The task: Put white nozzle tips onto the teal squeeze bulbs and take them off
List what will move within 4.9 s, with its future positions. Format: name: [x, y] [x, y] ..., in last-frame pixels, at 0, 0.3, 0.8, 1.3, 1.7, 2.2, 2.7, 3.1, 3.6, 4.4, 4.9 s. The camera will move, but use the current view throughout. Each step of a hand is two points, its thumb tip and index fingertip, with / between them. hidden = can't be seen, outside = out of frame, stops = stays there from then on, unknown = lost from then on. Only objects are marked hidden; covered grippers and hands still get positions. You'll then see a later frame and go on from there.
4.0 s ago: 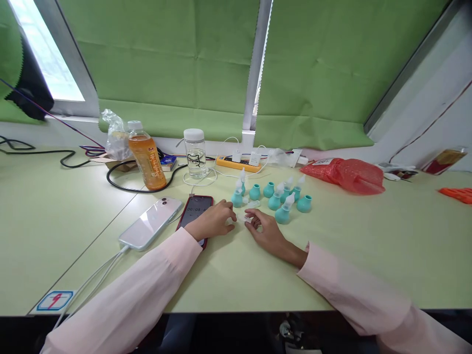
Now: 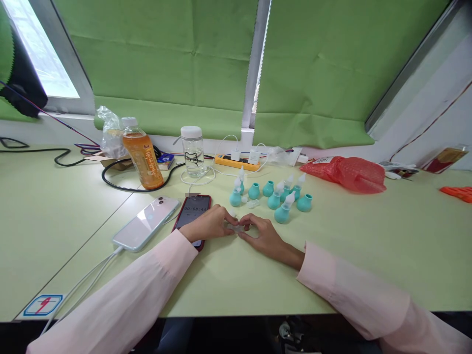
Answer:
teal squeeze bulb: [254, 192] [254, 192] [254, 192] [254, 192] [254, 192] [254, 192] [254, 192] [254, 192] [254, 191] [255, 226] [257, 228]
clear plastic nozzle connector: [238, 228] [238, 228] [238, 228] [238, 231] [238, 231] [239, 230] [237, 224] [231, 215] [230, 208] [236, 217] [239, 223]
left hand: [237, 233]/[244, 227] [235, 233]/[242, 227] [236, 232]/[242, 225] [243, 226]/[232, 228] [245, 226]/[231, 228] [242, 224]/[230, 228] [241, 221]/[239, 222] [239, 219]/[237, 213] [234, 209]/[241, 202] [241, 215]/[239, 214] [246, 226]/[242, 219]
right hand: [241, 234]/[240, 226] [241, 234]/[240, 226] [240, 234]/[240, 225] [241, 235]/[242, 227] [241, 234]/[244, 229] [241, 234]/[245, 229] [242, 231]/[246, 225] [254, 205]/[252, 187] [256, 195]/[251, 184] [253, 233]/[248, 219] [248, 235]/[248, 227]

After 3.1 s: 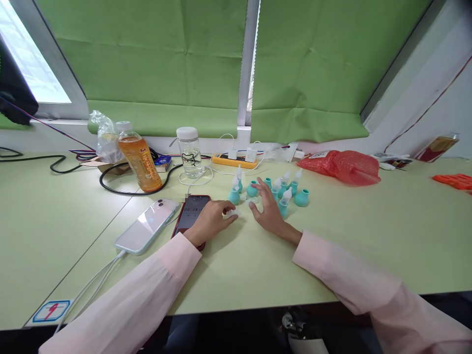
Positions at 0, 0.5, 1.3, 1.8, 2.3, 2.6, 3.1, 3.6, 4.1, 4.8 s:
teal squeeze bulb: [251, 190] [252, 189] [254, 223] [256, 225] [258, 232] [265, 220] [263, 223] [261, 226] stops
clear plastic nozzle connector: [231, 213] [229, 207] [236, 216] [239, 221] [242, 227] [255, 206] [250, 213] [245, 218] stops
left hand: [238, 217]/[237, 211] [233, 208]/[240, 201] [240, 214]/[239, 213] [245, 224]/[241, 218] [248, 232]/[247, 227] [226, 199]/[230, 189] [235, 216]/[234, 208] [236, 210]/[237, 209] [236, 212]/[240, 211] [240, 214]/[245, 215]
right hand: [252, 203]/[250, 186] [254, 193]/[249, 182] [253, 230]/[247, 218] [248, 232]/[248, 225] [248, 244]/[245, 236] [253, 217]/[250, 220] [250, 221]/[250, 224] [247, 230]/[252, 233] stops

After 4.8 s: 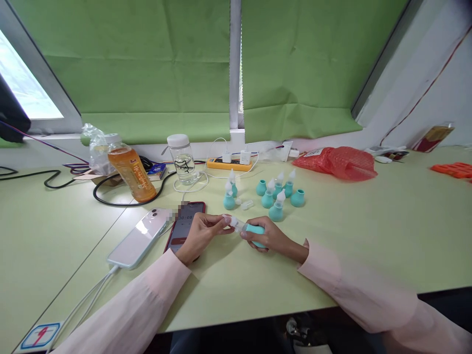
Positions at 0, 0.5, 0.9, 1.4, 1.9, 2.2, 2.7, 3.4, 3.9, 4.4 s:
teal squeeze bulb: [256, 234] [254, 232] [214, 206] stops
teal squeeze bulb: [260, 189] [260, 189] [260, 189] [260, 189] [260, 189] [260, 189] [257, 188] [246, 232] [248, 225] [247, 224]
clear plastic nozzle connector: [240, 226] [242, 221] [214, 196] stops
white nozzle tip: [232, 221] [235, 215] [213, 191] stops
clear plastic nozzle connector: [208, 223] [208, 223] [208, 223] [208, 223] [216, 225] [220, 226] [227, 227] [234, 231] [229, 230] [232, 235]
white nozzle tip: [214, 231] [214, 231] [214, 231] [226, 231] [232, 223] stops
left hand: [232, 221]/[238, 221] [232, 213]/[237, 211] [213, 189]/[213, 189] [201, 194]/[202, 183] [216, 234]/[220, 224] [212, 224]/[219, 229] [219, 223]/[228, 226] [228, 216]/[236, 212] [233, 237]/[234, 231] [210, 194]/[215, 189]
right hand: [241, 236]/[248, 240] [240, 229]/[239, 229] [235, 235]/[231, 225] [229, 233]/[227, 229] [273, 208]/[268, 205] [258, 181]/[258, 175] [258, 183]/[254, 183] [249, 241]/[243, 228] [248, 232]/[246, 220] [216, 247]/[215, 240]

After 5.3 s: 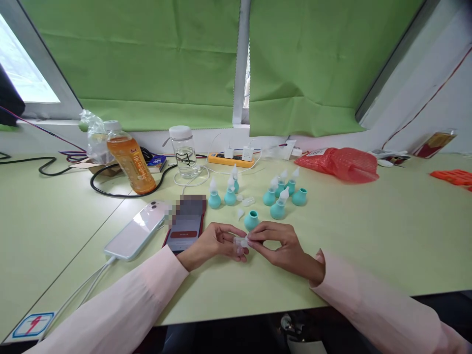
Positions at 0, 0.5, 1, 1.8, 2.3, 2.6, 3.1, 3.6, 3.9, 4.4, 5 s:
teal squeeze bulb: [251, 221] [251, 221] [251, 221] [251, 221] [252, 223] [248, 224] [238, 236] [238, 242] [238, 243] [232, 243] [221, 237]
clear plastic nozzle connector: [240, 244] [241, 242] [240, 241] [247, 234] [258, 216] [257, 223] [257, 226] [257, 237] [256, 239] [249, 236] [235, 230]
white nozzle tip: [240, 213] [240, 213] [240, 213] [240, 213] [240, 213] [240, 213] [240, 213] [240, 213] [240, 213] [240, 213] [250, 216]
left hand: [245, 251]/[249, 237] [250, 251]/[252, 243] [248, 247]/[249, 238] [250, 238]/[253, 226] [256, 233]/[254, 210] [251, 228]/[252, 218] [250, 240]/[246, 235] [249, 246]/[245, 242] [248, 248]/[242, 243] [245, 246]/[245, 242] [236, 236]/[238, 233]
right hand: [252, 242]/[246, 241] [251, 243]/[244, 242] [250, 244]/[242, 241] [249, 244]/[244, 227] [258, 220]/[257, 212] [257, 230]/[257, 217] [257, 235]/[254, 221] [259, 246]/[251, 235] [255, 246]/[247, 237] [251, 215]/[245, 211] [251, 219]/[245, 216]

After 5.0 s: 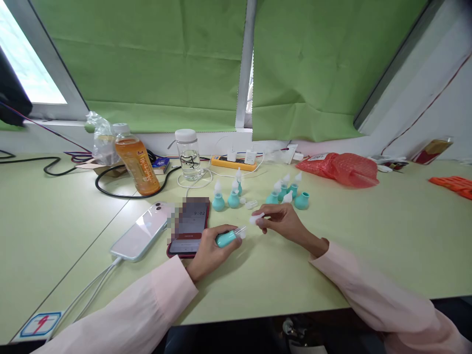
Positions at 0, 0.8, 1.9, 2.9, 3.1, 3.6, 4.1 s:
teal squeeze bulb: [226, 239] [230, 250] [258, 193] stops
clear plastic nozzle connector: [240, 232] [245, 241] [259, 183] stops
white nozzle tip: [255, 218] [255, 237] [260, 171] [262, 179] stops
clear plastic nozzle connector: [251, 205] [251, 205] [251, 205] [251, 224] [252, 220] [248, 229] [233, 233]
white nozzle tip: [243, 201] [243, 201] [243, 201] [242, 226] [243, 223] stops
left hand: [241, 238]/[242, 236] [244, 249]/[247, 244] [236, 237]/[245, 230] [235, 236]/[242, 227] [239, 243]/[248, 232] [245, 234]/[246, 221] [242, 232]/[237, 227]
right hand: [255, 222]/[249, 218] [258, 242]/[250, 236] [255, 171]/[256, 166] [249, 228]/[247, 218] [251, 225]/[253, 216] [251, 233]/[258, 222] [253, 218]/[247, 209]

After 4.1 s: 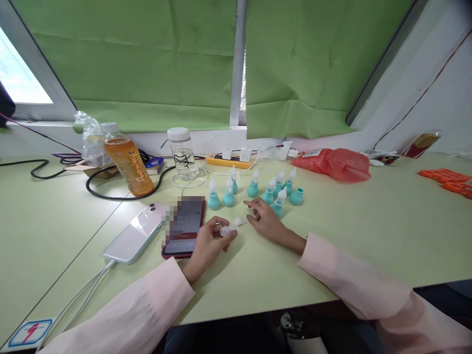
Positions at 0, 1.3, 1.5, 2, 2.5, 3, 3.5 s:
left hand: [238, 230]/[232, 225] [241, 239]/[236, 234] stops
right hand: [249, 216]/[242, 207] [241, 230]/[239, 232] [241, 231]/[239, 232] [240, 234]/[241, 234] [241, 234]/[238, 234] [239, 228]/[239, 232] [238, 228]/[237, 240]

